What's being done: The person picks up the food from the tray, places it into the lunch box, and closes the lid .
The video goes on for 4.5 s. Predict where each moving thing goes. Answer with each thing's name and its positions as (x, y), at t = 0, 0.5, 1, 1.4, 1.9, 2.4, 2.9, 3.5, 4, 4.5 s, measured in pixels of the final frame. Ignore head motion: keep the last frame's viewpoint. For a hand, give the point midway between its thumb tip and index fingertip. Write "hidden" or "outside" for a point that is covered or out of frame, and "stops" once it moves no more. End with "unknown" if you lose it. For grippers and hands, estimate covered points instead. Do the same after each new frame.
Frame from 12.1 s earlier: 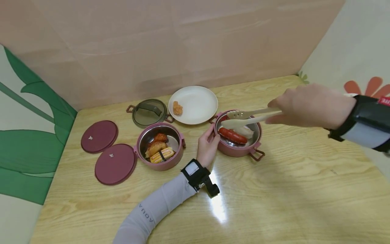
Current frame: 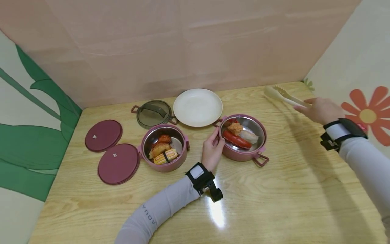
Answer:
cream kitchen tongs: (295, 102) (295, 104) (294, 111) (294, 112) (297, 116) stops
pink lunch box with sausage and brown handles: (243, 137) (243, 137) (243, 137) (243, 137) (243, 137) (243, 137) (242, 137) (236, 145) (231, 153) (227, 160)
left hand: (231, 132) (231, 132) (231, 132) (231, 132) (231, 131) (231, 131) (230, 132) (224, 143) (220, 155) (216, 169)
right hand: (311, 104) (311, 107) (308, 120) (308, 121) (295, 105) (271, 123) (270, 124) (262, 131) (252, 135) (244, 137)

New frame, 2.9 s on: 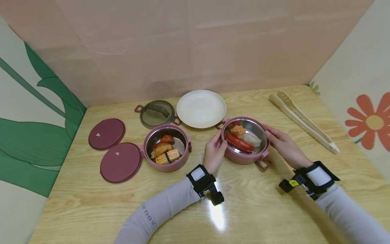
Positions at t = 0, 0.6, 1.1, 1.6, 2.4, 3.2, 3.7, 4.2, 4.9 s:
pink lunch box with sausage and brown handles: (245, 140) (239, 148) (233, 156) (229, 163) (223, 169) stops
left hand: (233, 135) (226, 146) (222, 158) (217, 172) (209, 184) (133, 154) (138, 150) (142, 149) (145, 152)
right hand: (274, 128) (265, 134) (256, 138) (247, 140) (239, 145) stops

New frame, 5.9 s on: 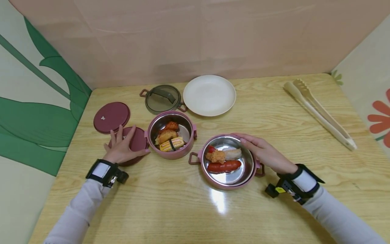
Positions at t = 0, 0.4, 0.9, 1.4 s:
large round maroon lid: (127, 146) (128, 145) (127, 146) (119, 142)
left hand: (151, 138) (151, 138) (146, 136) (136, 130)

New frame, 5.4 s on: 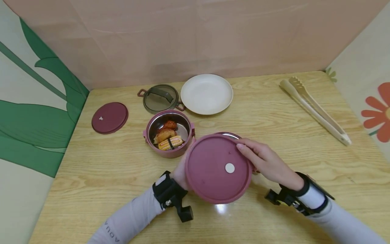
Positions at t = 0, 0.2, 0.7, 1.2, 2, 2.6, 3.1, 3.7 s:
large round maroon lid: (219, 168) (224, 161) (229, 154) stops
left hand: (211, 139) (213, 137) (210, 146) (211, 150) stops
right hand: (245, 148) (251, 144) (257, 139) (255, 140) (253, 138) (253, 140) stops

